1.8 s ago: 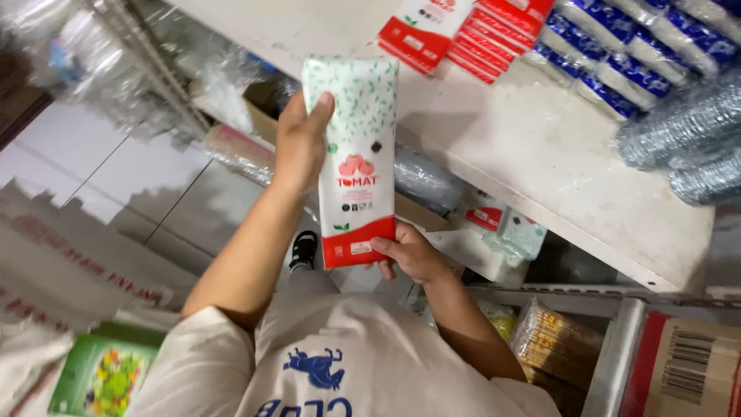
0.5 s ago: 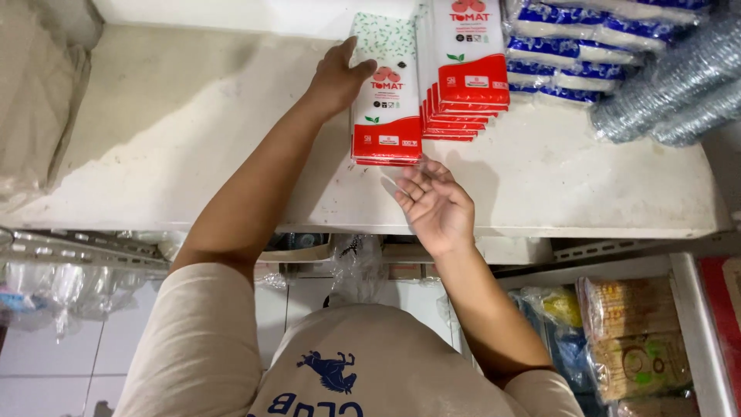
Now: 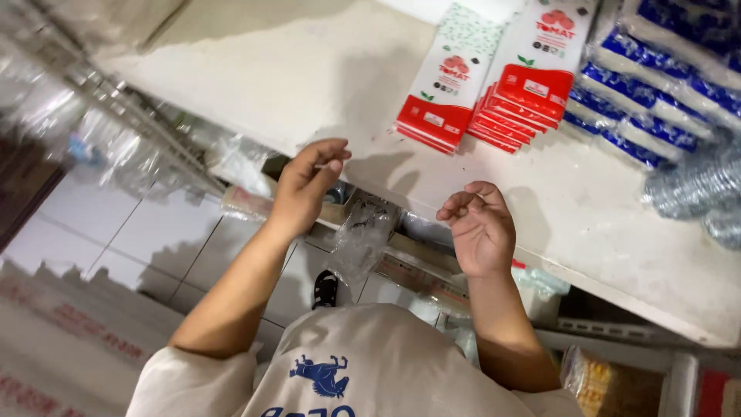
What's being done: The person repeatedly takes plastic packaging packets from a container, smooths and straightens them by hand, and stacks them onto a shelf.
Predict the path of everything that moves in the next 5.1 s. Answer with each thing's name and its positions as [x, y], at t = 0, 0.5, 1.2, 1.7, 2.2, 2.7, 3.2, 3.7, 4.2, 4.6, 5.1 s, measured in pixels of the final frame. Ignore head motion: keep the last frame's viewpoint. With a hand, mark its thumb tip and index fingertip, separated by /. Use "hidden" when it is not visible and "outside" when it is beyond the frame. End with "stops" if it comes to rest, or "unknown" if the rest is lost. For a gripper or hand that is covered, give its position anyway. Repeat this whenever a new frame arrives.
white and red TOMAT plastic packet: hidden outside outside outside outside outside outside outside [226, 378] [299, 291] [435, 185]
left hand: [337, 164]/[344, 143] [250, 316]/[261, 298] outside outside outside/[52, 413] outside outside outside/[119, 409] [193, 411]/[251, 336] [285, 328]/[306, 258] [365, 261]/[354, 179]
right hand: [476, 207]/[472, 189] [394, 280]/[386, 268] [209, 407]/[194, 403] outside outside outside outside outside outside/[159, 386] [286, 364]/[295, 261] [471, 207]/[428, 160]

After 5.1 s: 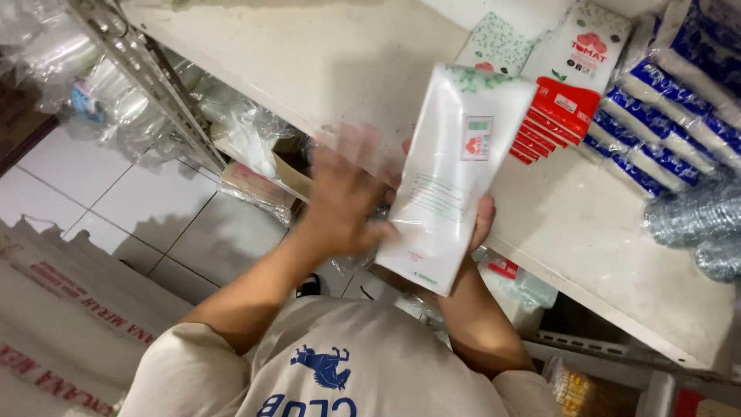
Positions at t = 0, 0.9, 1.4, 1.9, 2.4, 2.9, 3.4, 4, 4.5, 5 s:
white and red TOMAT plastic packet: [455, 176] [405, 137] [483, 99] [478, 69] [464, 31] stops
white and red TOMAT plastic packet: [97, 393] [97, 393] [97, 393] [97, 393] [97, 393] [97, 393] [97, 393] [136, 346] [131, 382] outside
left hand: [395, 232]/[393, 160] [392, 71]/[414, 80] [477, 54]/[461, 63] [466, 40]/[455, 22] [373, 143]/[378, 126] [256, 260]/[252, 239] [104, 361]/[99, 365] [118, 348]/[81, 324] [77, 368]/[70, 363] outside
right hand: [488, 193]/[448, 155] [397, 202]/[409, 170] [503, 159]/[493, 164] [510, 159]/[508, 148] [511, 185]/[501, 176] [375, 223]/[363, 214] [225, 364]/[222, 362] [168, 388]/[178, 356] [167, 389]/[173, 368] outside

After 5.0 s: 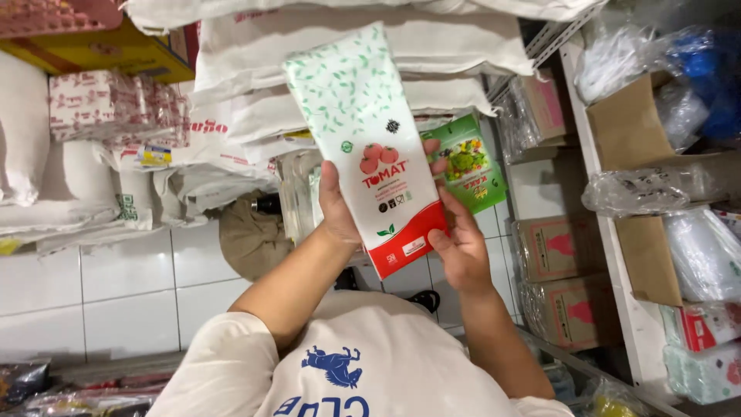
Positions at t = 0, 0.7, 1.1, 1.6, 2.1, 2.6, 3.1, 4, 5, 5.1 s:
white and red TOMAT plastic packet: [368, 153] [545, 215] [644, 247] outside outside outside outside outside stops
left hand: [323, 167]/[406, 138] [531, 226]/[575, 206] [644, 261]/[664, 258] outside outside outside outside outside [725, 221]/[716, 213] [683, 215]/[678, 207]
right hand: [431, 229]/[438, 188] [528, 277]/[557, 207] outside outside outside outside outside outside outside outside/[735, 232]

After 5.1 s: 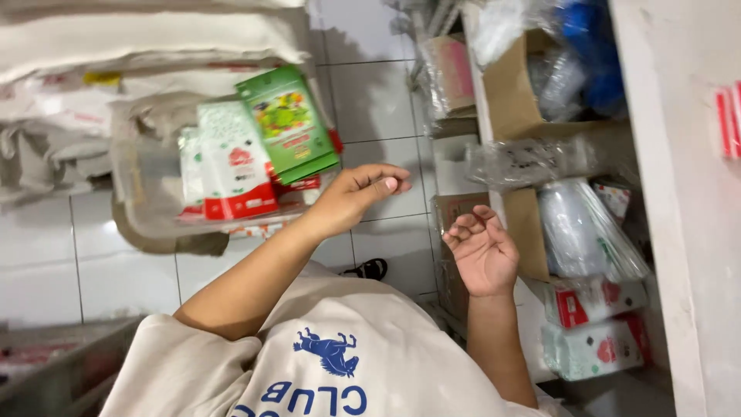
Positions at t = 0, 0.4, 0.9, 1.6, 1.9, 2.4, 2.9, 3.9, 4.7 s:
white and red TOMAT plastic packet: [236, 160] [236, 160] [236, 142] [164, 139] [116, 80] [250, 111] [479, 215] outside outside
left hand: [391, 183]/[405, 178] [211, 133]/[212, 123] [217, 121]/[211, 84] [71, 57]/[87, 53] outside/[96, 19] [152, 77]/[292, 84] [442, 209]/[491, 211] outside outside
right hand: [493, 225]/[480, 211] [300, 199]/[294, 199] [199, 191]/[246, 159] [193, 186]/[195, 172] [159, 162]/[177, 128] [265, 161]/[316, 94] [492, 241]/[584, 152] outside outside

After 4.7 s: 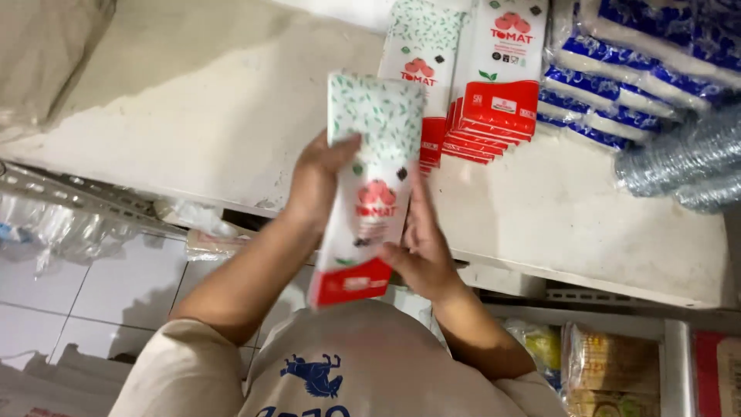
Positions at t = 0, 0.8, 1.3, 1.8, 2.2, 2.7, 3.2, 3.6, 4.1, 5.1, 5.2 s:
white and red TOMAT plastic packet: [370, 191] [427, 78] [387, 38] stops
left hand: [355, 139]/[371, 126] [408, 35]/[396, 24] [256, 175]/[254, 135] [146, 385]/[149, 356] outside outside outside outside outside outside outside
right hand: [382, 252]/[413, 172] [452, 172]/[445, 165] [414, 203]/[406, 194] [322, 285]/[310, 278] [177, 409]/[166, 412] outside outside outside outside outside outside

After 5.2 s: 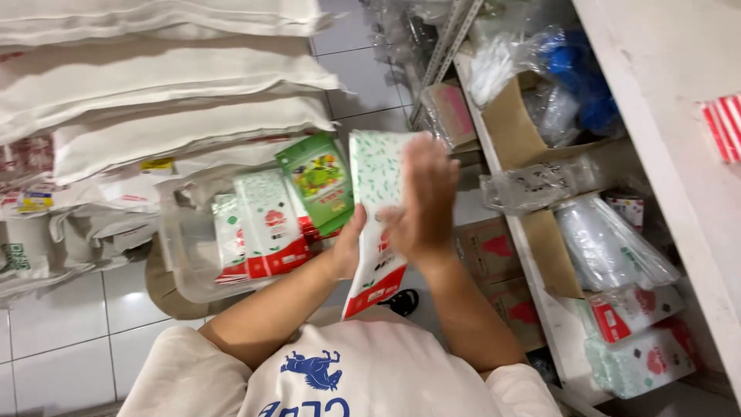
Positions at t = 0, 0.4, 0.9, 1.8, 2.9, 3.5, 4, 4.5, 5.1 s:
white and red TOMAT plastic packet: [380, 220] [617, 202] outside outside outside outside hidden hidden hidden
white and red TOMAT plastic packet: [271, 220] [271, 220] [271, 220] [271, 220] [271, 220] [271, 220] [271, 220] [271, 220] [271, 181]
left hand: [353, 206]/[406, 200] [626, 313]/[618, 239] [728, 295]/outside outside outside [624, 129]/[623, 121] [446, 133]/[439, 132] [254, 153]/[245, 147] [237, 149]/[228, 136]
right hand: [381, 209]/[411, 146] [632, 228]/[585, 171] outside/[713, 185] [729, 178]/[707, 169] outside [721, 160]/[720, 142] [484, 174]/[473, 165] [317, 220]/[316, 217] [277, 210]/[299, 191]

